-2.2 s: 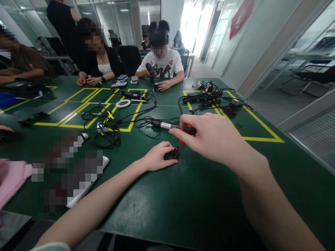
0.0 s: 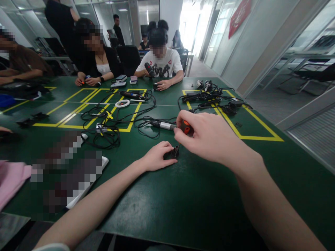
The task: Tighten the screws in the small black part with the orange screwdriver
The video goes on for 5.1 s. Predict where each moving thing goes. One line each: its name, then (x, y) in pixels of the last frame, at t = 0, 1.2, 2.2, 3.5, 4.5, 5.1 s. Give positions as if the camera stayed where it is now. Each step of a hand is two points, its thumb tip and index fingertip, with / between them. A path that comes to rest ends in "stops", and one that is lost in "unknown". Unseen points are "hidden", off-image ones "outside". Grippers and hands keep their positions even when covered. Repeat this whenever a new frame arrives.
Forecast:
right hand: (174, 129)/(179, 129) (178, 128)/(176, 126) (172, 130)/(176, 132) (175, 137)/(175, 131) (175, 132)/(176, 130) (168, 124)/(178, 131)

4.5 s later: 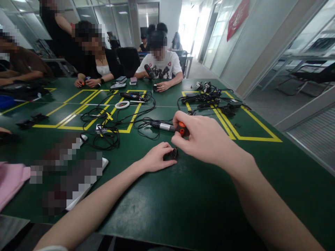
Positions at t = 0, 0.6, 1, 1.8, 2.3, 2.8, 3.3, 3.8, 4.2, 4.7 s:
right hand: (174, 133)/(175, 131) (168, 125)/(177, 132) (173, 126)/(177, 131) (176, 128)/(177, 130) (173, 127)/(177, 129) (172, 129)/(178, 133) (170, 131)/(174, 131) (167, 128)/(175, 133) (170, 129)/(173, 131) (176, 131)/(174, 125)

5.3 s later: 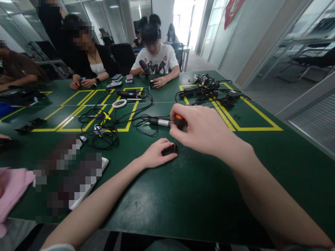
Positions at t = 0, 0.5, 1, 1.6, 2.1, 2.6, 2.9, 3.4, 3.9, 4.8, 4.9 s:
left hand: (177, 156)/(176, 149) (177, 156)/(176, 149) (175, 158)/(177, 148) (169, 157)/(175, 150) (170, 157)/(176, 150) stops
right hand: (171, 125)/(172, 123) (169, 126)/(174, 124) (165, 123)/(176, 127) (172, 123)/(172, 124) (178, 131)/(171, 126) (175, 118)/(177, 124) (176, 111)/(184, 123) (169, 106)/(180, 123) (171, 105)/(180, 121) (171, 108)/(178, 125) (170, 106)/(180, 128)

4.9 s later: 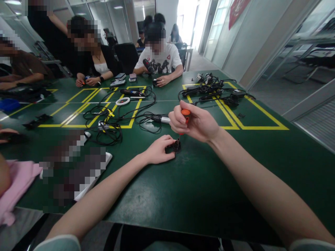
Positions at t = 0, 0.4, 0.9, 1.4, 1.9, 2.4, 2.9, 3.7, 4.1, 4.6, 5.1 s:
right hand: (175, 100)/(184, 123) (176, 105)/(182, 121) (180, 104)/(183, 116) (177, 101)/(182, 117) (178, 98)/(181, 117) (177, 101)/(181, 116) (178, 104)/(180, 117) (178, 102)/(185, 122) (181, 103)/(183, 119) (179, 100)/(181, 116) (177, 104)/(180, 121)

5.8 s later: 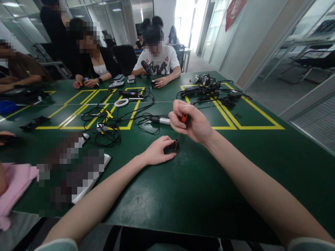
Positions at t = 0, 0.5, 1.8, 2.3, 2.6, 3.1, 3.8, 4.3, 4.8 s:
orange and black screwdriver: (184, 122) (185, 122) (176, 123) (185, 122) (184, 123) (179, 131) (178, 129) (181, 126) (181, 123)
right hand: (174, 105)/(182, 117) (177, 101)/(182, 117) (168, 118)/(167, 121) (180, 115)/(185, 113) (176, 106)/(179, 120) (170, 114)/(175, 128) (169, 112)/(174, 124) (172, 106)/(175, 123) (173, 98)/(181, 124)

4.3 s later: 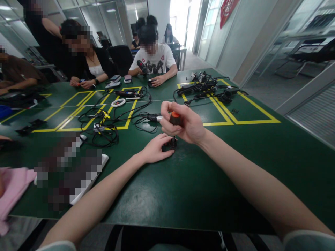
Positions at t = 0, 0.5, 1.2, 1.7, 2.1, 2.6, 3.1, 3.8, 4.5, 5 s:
right hand: (166, 102)/(170, 120) (166, 94)/(176, 120) (167, 98)/(177, 118) (166, 102)/(174, 122) (165, 104)/(173, 116) (166, 101)/(171, 118) (165, 97)/(173, 121) (168, 100)/(173, 119) (169, 108)/(172, 118) (170, 103)/(175, 117)

